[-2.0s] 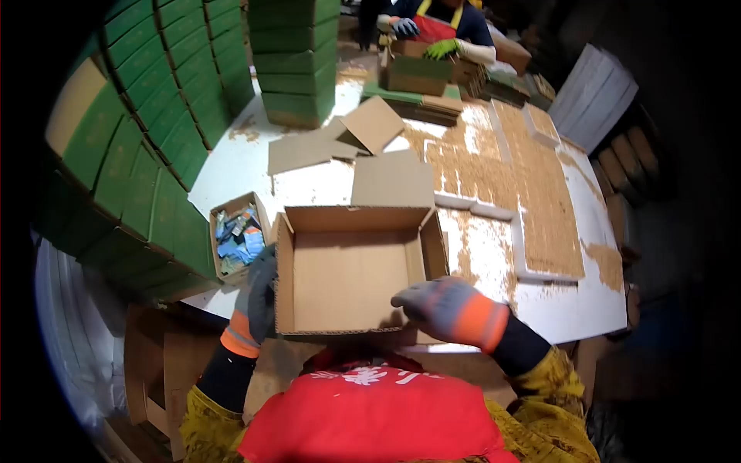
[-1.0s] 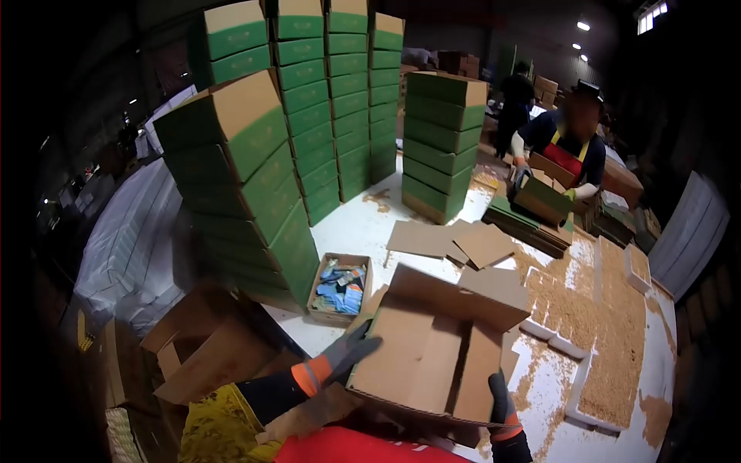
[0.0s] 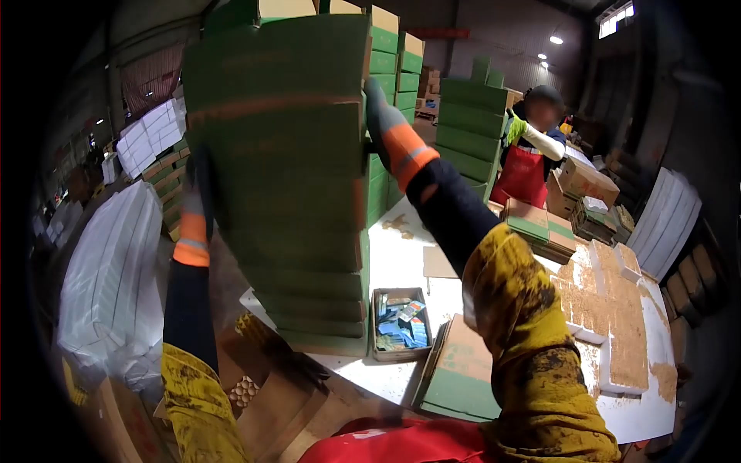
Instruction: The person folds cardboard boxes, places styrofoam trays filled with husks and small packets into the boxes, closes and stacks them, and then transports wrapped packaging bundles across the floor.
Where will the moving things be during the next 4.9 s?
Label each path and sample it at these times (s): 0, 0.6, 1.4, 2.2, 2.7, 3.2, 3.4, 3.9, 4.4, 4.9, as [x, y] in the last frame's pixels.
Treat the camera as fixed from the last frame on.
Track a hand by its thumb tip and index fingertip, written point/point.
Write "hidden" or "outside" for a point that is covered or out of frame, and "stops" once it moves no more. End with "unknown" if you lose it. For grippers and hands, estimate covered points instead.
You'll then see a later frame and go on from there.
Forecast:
green and brown cardboard box: [278, 75] [285, 102] [285, 102] [285, 102] [285, 102] [285, 102] [285, 102] hidden hidden hidden
green and brown cardboard box: [463, 373] [463, 373] [559, 338] [581, 358] [553, 377] [524, 365] [532, 361] [509, 381] [531, 354] hidden
left hand: [205, 161]/[208, 147] [430, 336]/[414, 294] [555, 324]/[547, 297] [568, 347]/[568, 343] [565, 353]/[567, 340] [538, 372]/[530, 359] [550, 348]/[541, 345] [510, 331]/[489, 316] [463, 326]/[471, 311] [573, 336]/[568, 329]
right hand: [360, 77]/[357, 107] [534, 314]/[546, 296] [605, 367]/[599, 361] [634, 362]/[662, 345] [580, 407]/[589, 388] [573, 412]/[570, 382] [564, 389]/[577, 355] [606, 359]/[607, 338] [591, 396]/[598, 385] [619, 383]/[631, 381]

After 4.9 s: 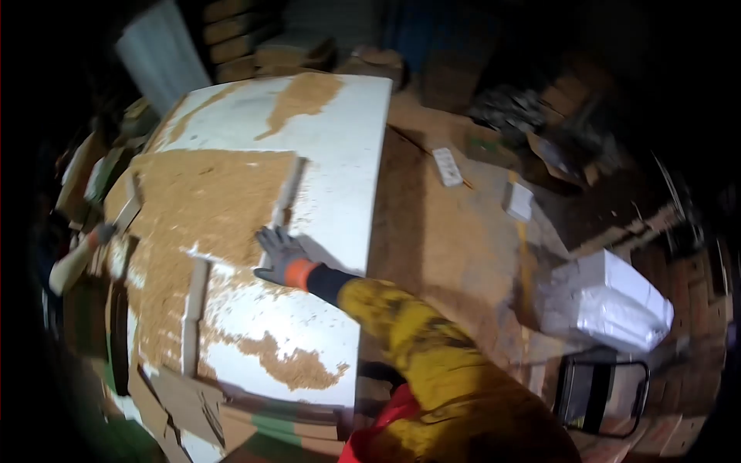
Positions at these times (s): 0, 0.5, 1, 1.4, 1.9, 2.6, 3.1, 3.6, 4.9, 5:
styrofoam tray of husks: [232, 231] [305, 288] [329, 315] [241, 377] outside outside outside outside hidden hidden
flat cardboard insert sheet: [185, 399] [185, 399] [185, 399] [185, 399] [185, 399] [185, 399] [186, 408] [164, 374] outside outside
left hand: [204, 446]/[195, 433] [230, 377]/[221, 363] [218, 442]/[206, 427] outside outside outside outside outside outside outside
right hand: [259, 272]/[262, 235] [345, 334]/[340, 311] [373, 327]/[380, 305] [328, 424]/[301, 410] outside outside [200, 429]/[161, 398] [163, 395]/[159, 385] outside/[243, 461] outside/[251, 453]

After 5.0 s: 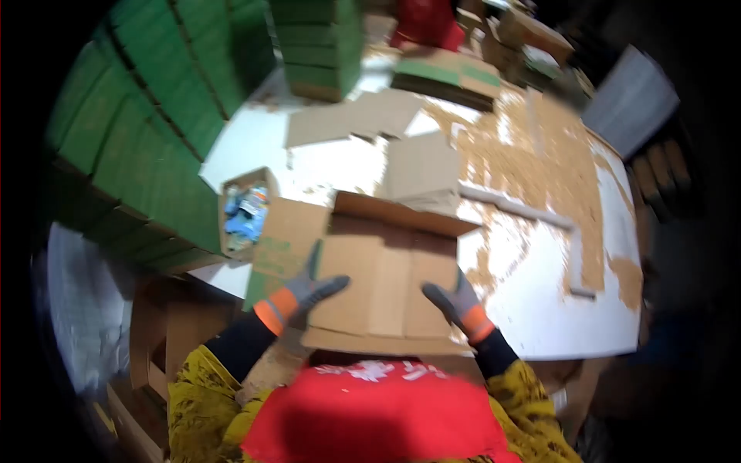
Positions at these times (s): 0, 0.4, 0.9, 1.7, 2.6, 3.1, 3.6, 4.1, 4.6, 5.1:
green and brown cardboard box: [388, 278] [359, 224] hidden hidden hidden hidden hidden hidden hidden hidden
green and brown cardboard box: [284, 249] [284, 249] [284, 249] [284, 249] [363, 267] [397, 252] [380, 263] [378, 269] [380, 290] [370, 240]
left hand: [347, 280]/[324, 246] [240, 234]/[243, 197] unknown
right hand: [426, 290]/[440, 265] [469, 237]/[433, 219] unknown

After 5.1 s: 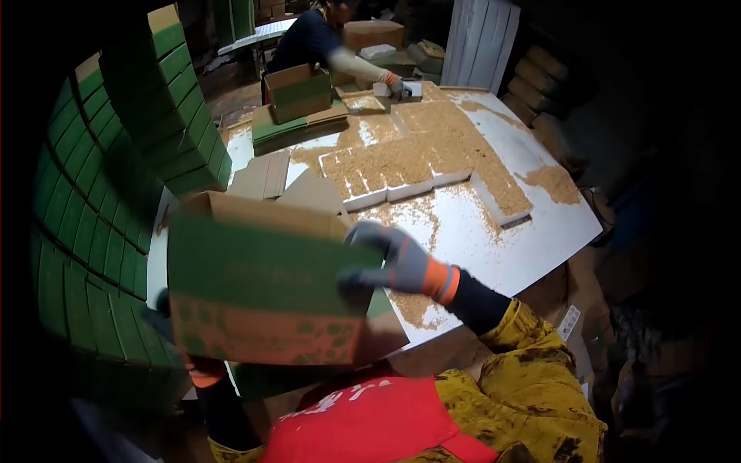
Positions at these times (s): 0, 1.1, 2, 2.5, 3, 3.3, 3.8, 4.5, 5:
green and brown cardboard box: [266, 284] [265, 313] [251, 315] [288, 302] [288, 302] [288, 302] [288, 302] [288, 302] [283, 294]
styrofoam tray of husks: [501, 197] [485, 260] [321, 267] [290, 304] [295, 307] [295, 307] [295, 307] [295, 307] hidden
flat cardboard insert sheet: [310, 193] [310, 193] [310, 193] [310, 193] [310, 193] [312, 212] [305, 203] [306, 187] [288, 305]
small packet: hidden hidden hidden hidden hidden hidden [180, 287] [263, 301] hidden
left hand: [192, 301]/[177, 281] [198, 323]/[199, 315] [210, 306]/[213, 288] [197, 310]/[207, 302] [196, 294]/[179, 307] [211, 300]/[200, 280] [182, 299]/[178, 293] [223, 321]/[197, 296] [220, 330]/[206, 305]
right hand: [351, 279]/[347, 258] [489, 299]/[496, 289] [384, 280]/[383, 247] [303, 290]/[321, 269] [315, 186]/[314, 192] [334, 215]/[324, 195] [325, 211]/[319, 208] [351, 209]/[363, 176] [307, 314]/[287, 310]

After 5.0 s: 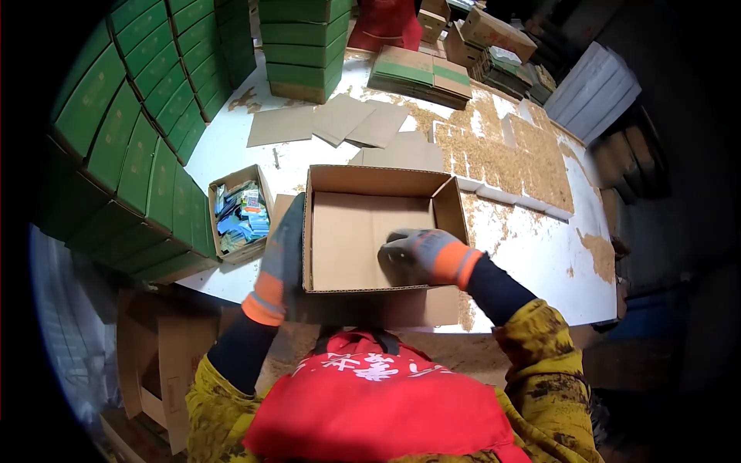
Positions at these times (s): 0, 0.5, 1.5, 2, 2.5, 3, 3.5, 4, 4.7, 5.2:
tall stack of green boxes: [122, 203] [122, 203] [122, 203] [122, 203] [122, 203] [117, 199] [131, 166] [118, 166] [89, 198] [78, 192]
left hand: [305, 235]/[307, 201] [349, 252]/[312, 223] unknown
right hand: [409, 261]/[389, 248] [417, 255]/[421, 226] unknown

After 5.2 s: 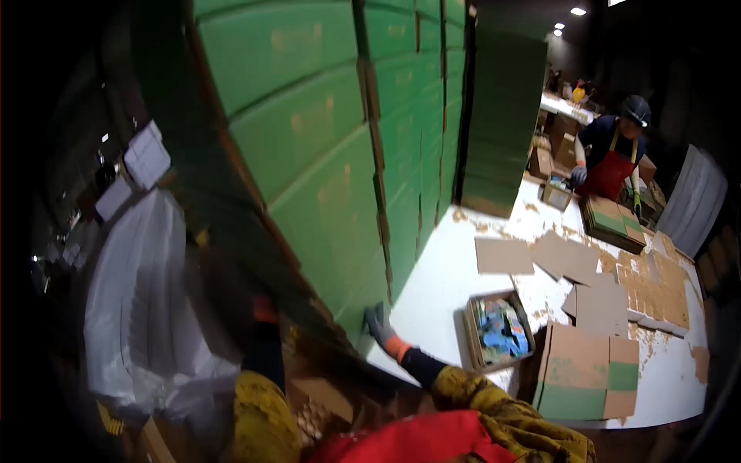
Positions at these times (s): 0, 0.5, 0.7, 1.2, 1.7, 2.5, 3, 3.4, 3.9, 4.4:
green and brown cardboard box: [261, 150] hidden hidden hidden hidden [302, 125] [302, 125] [302, 125] [302, 125] hidden
green and brown cardboard box: [237, 64] hidden hidden hidden hidden [280, 49] [280, 49] [280, 49] [280, 49] hidden
green and brown cardboard box: [585, 373] [585, 373] [585, 373] [585, 373] [609, 371] [644, 362] [662, 355] [655, 357] [652, 372] [619, 358]
tall stack of green boxes: [301, 237] [317, 247] stops
left hand: [243, 273]/[247, 259] [271, 324]/[274, 316] [325, 365]/[325, 358] [495, 388]/[505, 372] [567, 362]/[557, 349] [647, 336]/[635, 336] [649, 352]/[643, 343] [651, 347]/[644, 332] [668, 339]/[656, 318] [583, 342]/[579, 334]
right hand: [366, 318]/[376, 299] [408, 355]/[403, 348] [436, 388]/[431, 382] [586, 389]/[586, 373] [647, 361]/[654, 353] [669, 362]/[684, 330] [684, 387]/[684, 380] [676, 338]/[685, 319] [670, 327]/[654, 330] [666, 346]/[659, 344]

